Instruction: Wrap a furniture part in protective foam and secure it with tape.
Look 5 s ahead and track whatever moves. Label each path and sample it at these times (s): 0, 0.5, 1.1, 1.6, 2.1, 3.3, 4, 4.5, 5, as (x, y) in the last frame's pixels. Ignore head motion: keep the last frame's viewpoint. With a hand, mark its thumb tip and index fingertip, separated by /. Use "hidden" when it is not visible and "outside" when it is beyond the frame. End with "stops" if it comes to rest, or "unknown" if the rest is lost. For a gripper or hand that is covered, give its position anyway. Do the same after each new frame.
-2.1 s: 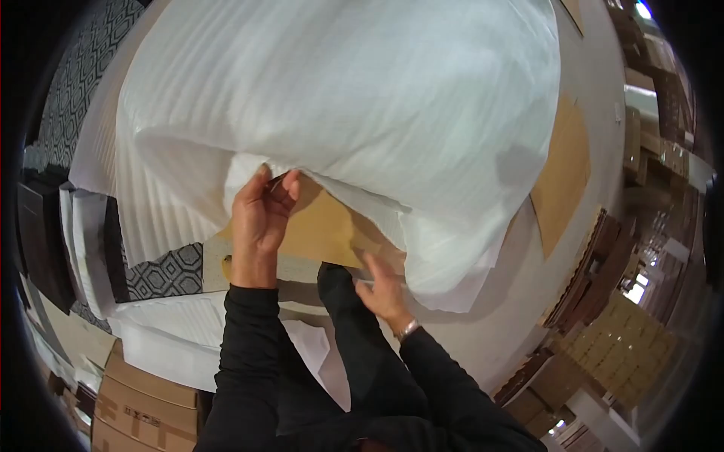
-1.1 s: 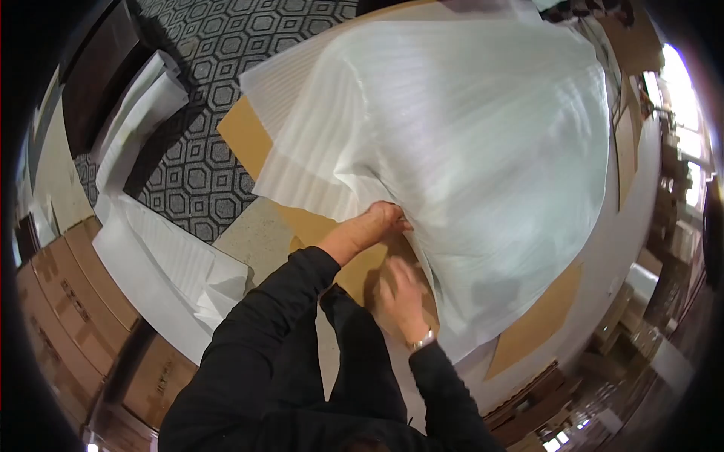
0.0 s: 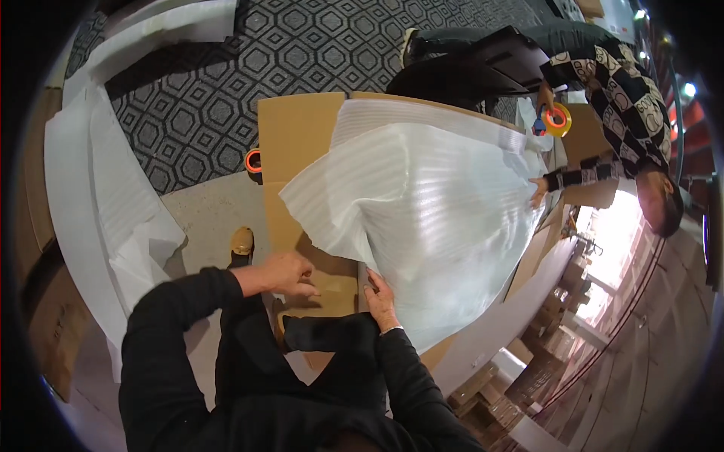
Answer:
large white foam wrapping sheet: (436, 215) (439, 208) (431, 211) (441, 212) (444, 223) (442, 241) (420, 235) (400, 228) (431, 220)
left hand: (312, 292)/(312, 268) (344, 226)/(347, 210) (324, 217)/(320, 228) (368, 229)/(362, 236) (380, 214)/(372, 193) (394, 238)/(397, 223) (307, 219)/(305, 209) (267, 171)/(266, 161) (226, 182)/(217, 161)
right hand: (366, 287)/(368, 270) (377, 246)/(380, 231) (341, 206)/(346, 200) (419, 196)/(422, 189) (387, 192)/(385, 191) (406, 221)/(412, 216) (407, 237)/(401, 231) (415, 245)/(406, 235) (399, 246)/(392, 233)

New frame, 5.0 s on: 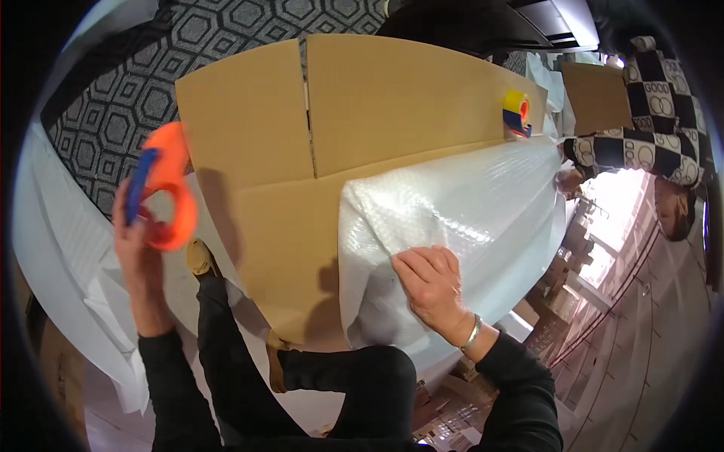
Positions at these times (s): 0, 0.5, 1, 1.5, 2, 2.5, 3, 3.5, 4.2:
large white foam wrapping sheet: (458, 237) (478, 249) (454, 251) (463, 262) (457, 271) (467, 278) (456, 274) (423, 279) (404, 276)
orange and blue tape dispenser: (164, 190) (430, 206) (274, 306) (275, 294) (344, 300) (309, 278) (317, 361) (418, 340) (436, 358)
left hand: (140, 221)/(131, 186) (441, 218)/(435, 172) (252, 330)/(256, 286) (257, 317)/(259, 275) (329, 323)/(328, 290) (314, 294)/(330, 267) (293, 384)/(319, 359) (358, 364)/(381, 361) (337, 363)/(317, 338)
right hand: (410, 277)/(399, 260) (407, 275)/(396, 262) (400, 285)/(400, 265) (362, 294)/(364, 291) (384, 294)/(385, 294) (340, 247)/(343, 242) (342, 244)/(332, 230) (330, 328)/(345, 316) (405, 371)/(418, 375)

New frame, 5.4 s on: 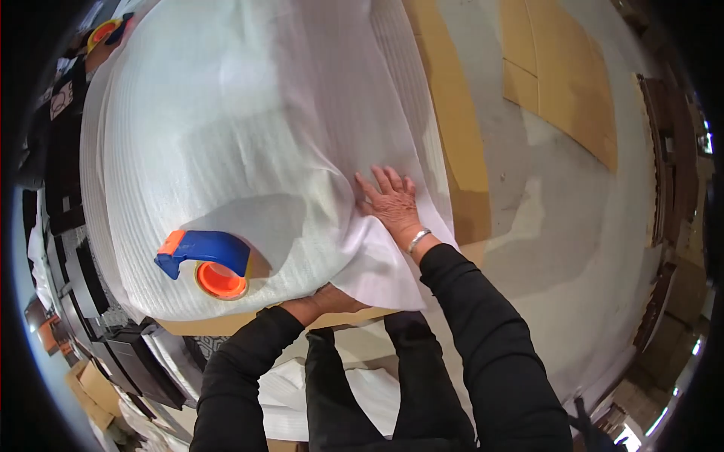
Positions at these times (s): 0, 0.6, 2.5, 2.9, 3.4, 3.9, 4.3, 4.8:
large white foam wrapping sheet: (266, 158) (262, 163) (228, 119) (222, 120) (224, 118) (228, 127) (222, 127) (214, 114)
orange and blue tape dispenser: (209, 262) (209, 262) (209, 262) (209, 262) (225, 263) (233, 251) (237, 260) (353, 211)
left hand: (376, 301)/(387, 273) (365, 239)/(354, 208) (370, 146)/(381, 118) (304, 83)/(313, 58) (245, 304)/(239, 268) (306, 258)/(276, 225) (263, 294)/(256, 269) (371, 236)/(358, 206)
right hand: (361, 204)/(359, 177) (420, 202)/(437, 179) (320, 248)/(319, 241) (320, 246)/(319, 234) (331, 242)/(330, 233) (328, 255)/(330, 235) (307, 275)/(322, 236) (314, 272)/(319, 244)

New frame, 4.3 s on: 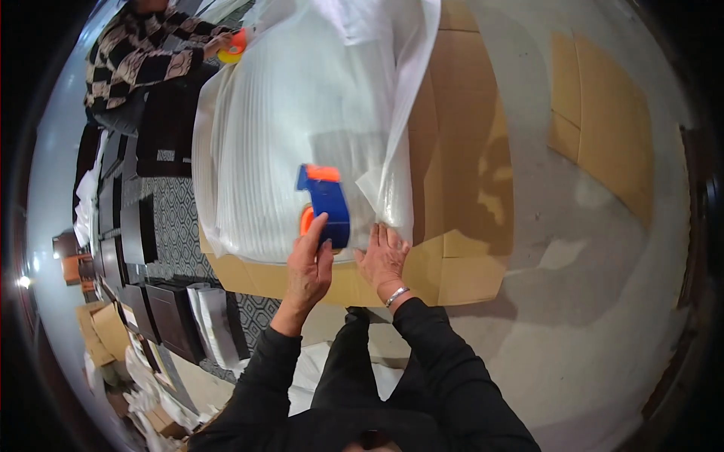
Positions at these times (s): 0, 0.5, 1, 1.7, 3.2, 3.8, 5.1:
large white foam wrapping sheet: (311, 130) (306, 118) (316, 137) (312, 161) (325, 93) (325, 93) (332, 100)
orange and blue tape dispenser: (324, 207) (397, 201) (374, 220) (325, 292) (480, 228) (440, 124) hidden
left hand: (329, 240)/(331, 220) (412, 224)/(407, 202) (386, 244)/(383, 220) (333, 311)/(325, 292) (477, 249)/(444, 239) (453, 147)/(430, 145) (402, 16)/(400, 31)
right hand: (357, 252)/(376, 226) (363, 252)/(373, 232) (381, 257)/(381, 242) (378, 259)/(380, 242) (568, 192)/(566, 192) (520, 47)/(514, 46) (313, 46)/(306, 53)

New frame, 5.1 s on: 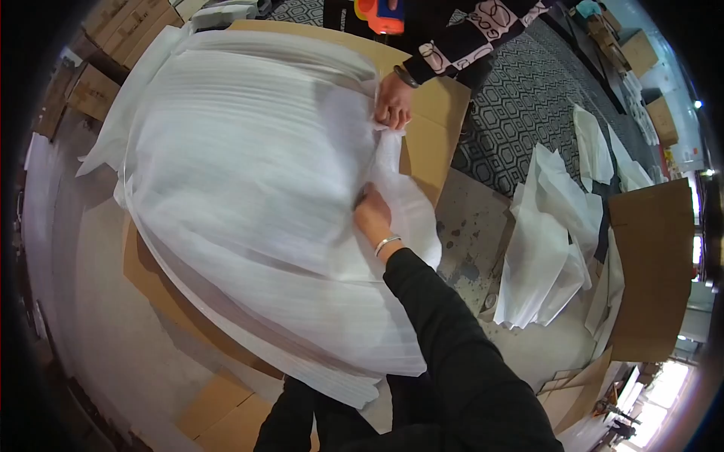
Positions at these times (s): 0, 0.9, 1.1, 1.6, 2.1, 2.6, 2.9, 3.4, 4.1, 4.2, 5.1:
large white foam wrapping sheet: (271, 192) (260, 206) (262, 199) (266, 193) (266, 187) (272, 204) (281, 211) (290, 217) (282, 200) (285, 206) (269, 203)
left hand: (321, 334)/(316, 317) (382, 357)/(382, 327) (369, 325)/(350, 292) (366, 282)/(350, 249) (329, 262)/(323, 250) (325, 279)/(334, 272) (335, 304)/(340, 291) (362, 277)/(359, 262) (270, 276)/(261, 264) (267, 278)/(263, 266) (246, 322)/(255, 310)
right hand: (363, 201)/(367, 188) (341, 264)/(342, 255) (385, 228)/(385, 218) (377, 302)/(363, 294) (348, 323)/(347, 316) (330, 321)/(344, 330) (330, 318)/(345, 324) (360, 327)/(360, 320) (332, 305)/(327, 300) (322, 299)/(317, 294) (291, 301)/(284, 279)

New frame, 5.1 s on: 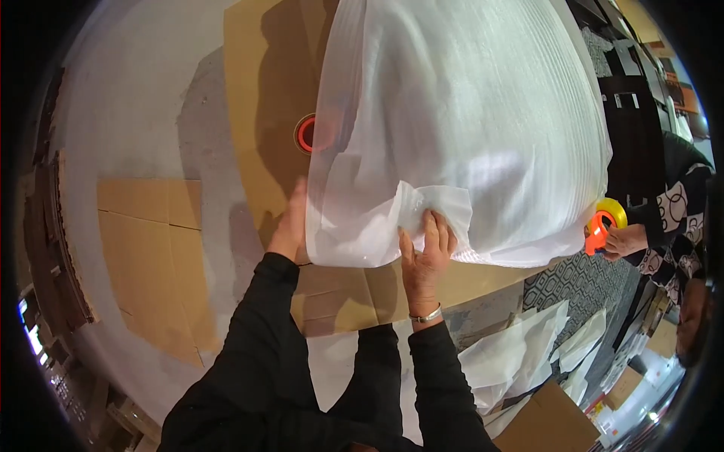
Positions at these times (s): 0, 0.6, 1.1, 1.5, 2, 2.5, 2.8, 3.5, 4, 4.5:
large white foam wrapping sheet: (458, 136) (491, 141) (479, 139) (466, 130) (451, 127) (452, 119) (451, 144) (450, 151) (459, 224) (440, 202)
left hand: (309, 188)/(324, 185) (402, 245)/(404, 223) (458, 246)/(460, 231) (407, 228)/(379, 204) (426, 239)/(395, 213) (381, 233)/(392, 213) (389, 257)/(385, 227) (377, 251)/(383, 230) (425, 304)/(419, 289) (440, 276)/(432, 265)
right hand: (404, 233)/(427, 213) (408, 204)/(423, 202) (419, 216)/(431, 202) (434, 205)/(433, 195) (469, 202)/(454, 194) (409, 207)/(400, 174) (410, 208)/(402, 196) (412, 217)/(407, 200) (431, 286)/(424, 273) (413, 294)/(395, 287)

